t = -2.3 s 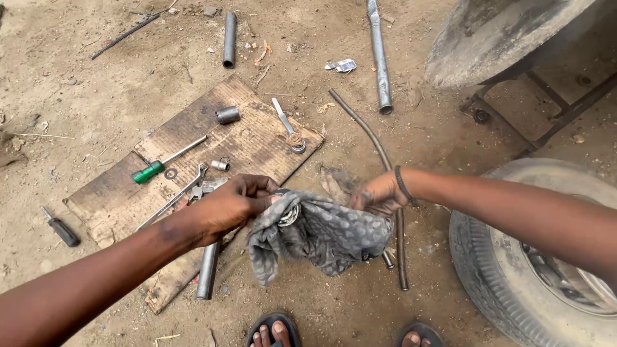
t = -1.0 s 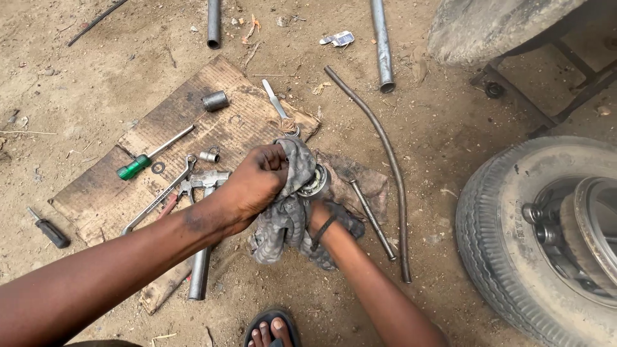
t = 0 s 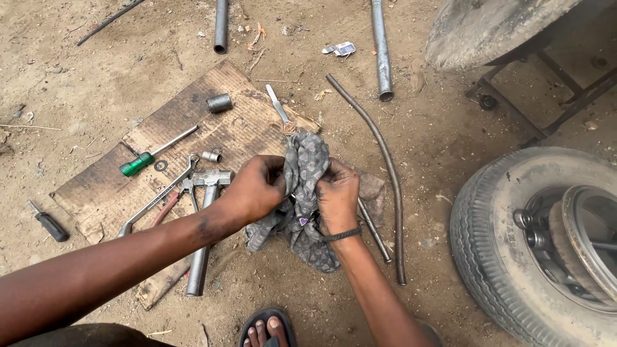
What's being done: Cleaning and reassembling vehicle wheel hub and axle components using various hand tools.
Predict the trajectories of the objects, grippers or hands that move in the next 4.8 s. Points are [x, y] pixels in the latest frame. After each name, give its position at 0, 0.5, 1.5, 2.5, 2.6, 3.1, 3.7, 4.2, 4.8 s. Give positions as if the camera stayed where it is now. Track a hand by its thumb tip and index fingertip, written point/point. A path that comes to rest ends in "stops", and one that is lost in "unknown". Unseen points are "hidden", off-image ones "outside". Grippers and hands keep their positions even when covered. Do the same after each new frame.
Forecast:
grey heart-patterned rag: [303, 202] [312, 205] [309, 205] [316, 203] [315, 203] [310, 203] [305, 206] stops
steel ball bearing: [294, 183] [301, 181] [298, 189] [306, 174] [305, 176] hidden hidden [288, 181] [311, 166]
left hand: [283, 180]/[290, 169] [289, 174]/[292, 173] [287, 173]/[293, 166] [293, 176]/[296, 172] [293, 177]/[294, 170] [295, 182]/[284, 170] [280, 175]/[283, 172] [290, 156]/[282, 163] [274, 165]/[285, 160]
right hand: [307, 175]/[306, 164] [332, 166]/[328, 163] [322, 183]/[314, 179] [355, 178]/[332, 169] [355, 179]/[329, 168] [332, 172]/[316, 169] [322, 179]/[316, 173] [313, 186]/[309, 175] [333, 177]/[321, 171]

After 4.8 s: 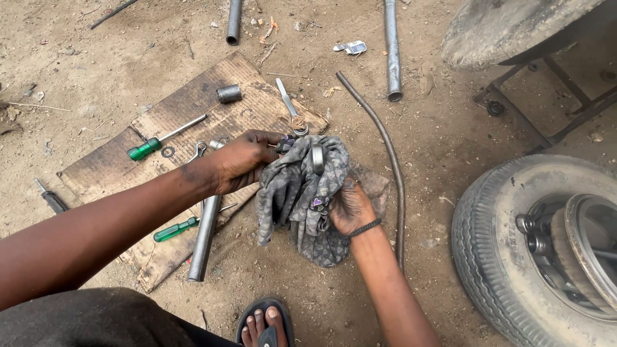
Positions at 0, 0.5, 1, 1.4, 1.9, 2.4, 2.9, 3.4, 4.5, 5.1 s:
steel ball bearing: [317, 159] [319, 159] [319, 167] [322, 164] hidden hidden hidden [320, 144] hidden [316, 159]
left hand: [283, 156]/[293, 152] [315, 166]/[308, 140] [283, 170]/[282, 166] [275, 151]/[282, 147] [303, 169]/[310, 156] [294, 161]/[297, 162] [291, 168]/[300, 160] [297, 145]/[295, 131] [296, 162]/[303, 152] [297, 156]/[295, 155]
right hand: [339, 171]/[327, 165] [327, 173]/[317, 168] [332, 175]/[317, 170] [332, 173]/[319, 170] [321, 176]/[312, 173] [319, 175]/[318, 170] [326, 172]/[328, 172] [305, 187]/[304, 175] [322, 171]/[322, 164] [330, 177]/[324, 166]

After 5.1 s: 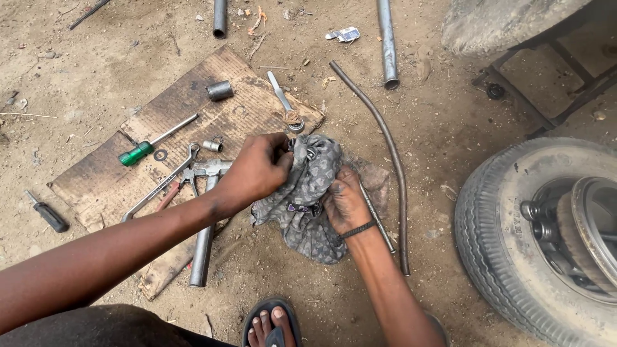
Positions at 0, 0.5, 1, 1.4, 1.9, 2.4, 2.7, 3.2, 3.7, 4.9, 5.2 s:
grey heart-patterned rag: [307, 195] [311, 195] [305, 198] [303, 201] [312, 199] [329, 183] [304, 174] [320, 156] [303, 155] [328, 185] [329, 194]
steel ball bearing: [309, 153] [312, 150] [315, 148] [319, 150] [313, 155] [288, 118] [260, 54] [249, 21] [277, 61] [255, 119] [263, 150]
left hand: [289, 151]/[288, 150] [299, 158]/[296, 158] [284, 184]/[288, 174] [303, 152]/[304, 144] [310, 161]/[308, 162] [281, 121]/[281, 126] [250, 59]/[254, 66] [224, 18]/[234, 21] [255, 60]/[263, 65] [243, 121]/[253, 126] [253, 145]/[260, 152]
right hand: [325, 171]/[319, 160] [334, 172]/[325, 157] [343, 165]/[330, 151] [340, 156]/[328, 146] [341, 176]/[330, 143] [373, 160]/[346, 147] [359, 181]/[338, 185] [366, 173]/[355, 168] [338, 151]/[332, 149] [369, 196]/[354, 176] [372, 203]/[353, 179]

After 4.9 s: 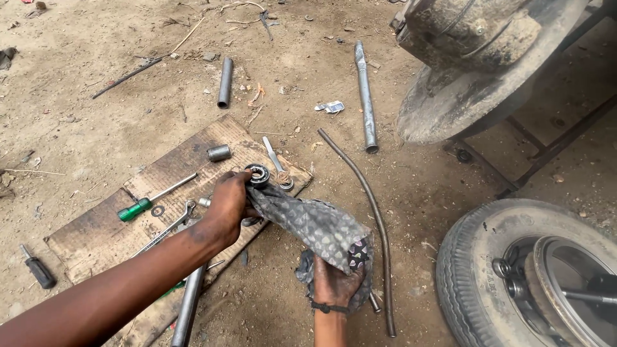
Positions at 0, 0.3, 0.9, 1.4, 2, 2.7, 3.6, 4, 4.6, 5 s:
steel ball bearing: [256, 175] [262, 202] [298, 220] [322, 223] [321, 229] [310, 225] [319, 233] [312, 230] [316, 236] [306, 227]
left hand: [246, 177]/[254, 181] [254, 198]/[259, 204] [296, 215]/[287, 214] [236, 185]/[232, 187] [301, 229]/[307, 222] [301, 237]/[297, 224] [311, 246]/[300, 232] [301, 243]/[293, 226] [302, 251]/[297, 231] [301, 258]/[299, 243]
right hand: [358, 244]/[344, 225] [361, 250]/[342, 228] [310, 234]/[317, 213] [347, 241]/[335, 228] [336, 249]/[337, 229] [334, 247]/[339, 228] [330, 235]/[335, 227] [321, 248]/[321, 237] [324, 249]/[328, 242] [308, 248]/[312, 237]

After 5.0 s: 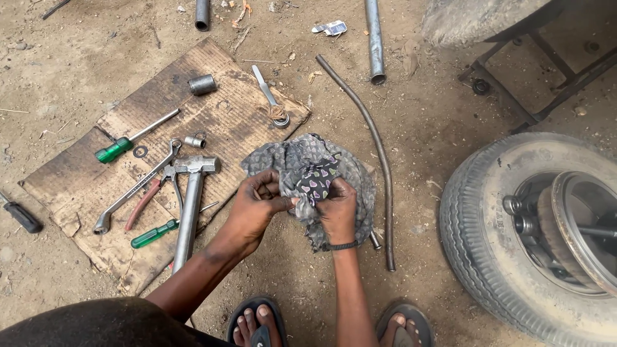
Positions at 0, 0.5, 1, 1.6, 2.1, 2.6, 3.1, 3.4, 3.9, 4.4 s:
grey heart-patterned rag: [312, 180] [322, 183] [324, 182] [319, 180] [332, 182] [329, 184] [316, 186] [305, 183] stops
steel ball bearing: [303, 171] [291, 159] [307, 171] [303, 163] [300, 156] [294, 151] [259, 142] [248, 137] [255, 146] [241, 141]
left hand: [297, 204]/[295, 188] [284, 174]/[278, 156] [293, 176]/[294, 157] [303, 188]/[299, 166] [294, 169]/[289, 155] [287, 169]/[282, 152] [258, 159]/[248, 142] [241, 154]/[239, 133] [234, 150]/[234, 140] [227, 144]/[224, 135]
right hand: [305, 194]/[309, 182] [313, 189]/[320, 185] [317, 190]/[318, 188] [326, 194]/[329, 189] [344, 194]/[355, 168] [333, 183]/[314, 165] [319, 223]/[277, 196] [300, 220]/[299, 199] [324, 211]/[313, 193] [327, 201]/[326, 200]

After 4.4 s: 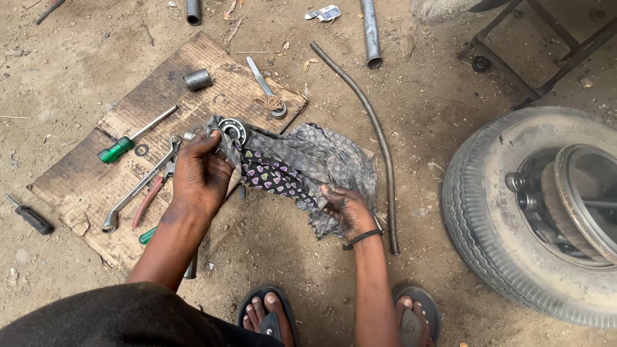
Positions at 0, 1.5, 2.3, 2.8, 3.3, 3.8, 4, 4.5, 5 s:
grey heart-patterned rag: [301, 172] [308, 178] [308, 173] [312, 172] [315, 171] [316, 182] [316, 180] stops
steel ball bearing: [231, 132] [282, 165] [286, 160] [288, 157] [291, 156] [294, 169] stops
left hand: [216, 136]/[213, 127] [268, 159]/[264, 149] [290, 183]/[281, 163] [282, 173]/[281, 158] [282, 174]/[279, 163] [285, 176]/[285, 164] [288, 175]/[283, 166] [276, 178]/[271, 169] [282, 175]/[283, 167]
right hand: [326, 189]/[325, 187] [317, 167]/[316, 164] [303, 173]/[306, 162] [298, 175]/[305, 164] [304, 172]/[304, 163] [332, 164]/[321, 168] [314, 170]/[303, 164] [285, 189]/[290, 170] [305, 179]/[311, 159]

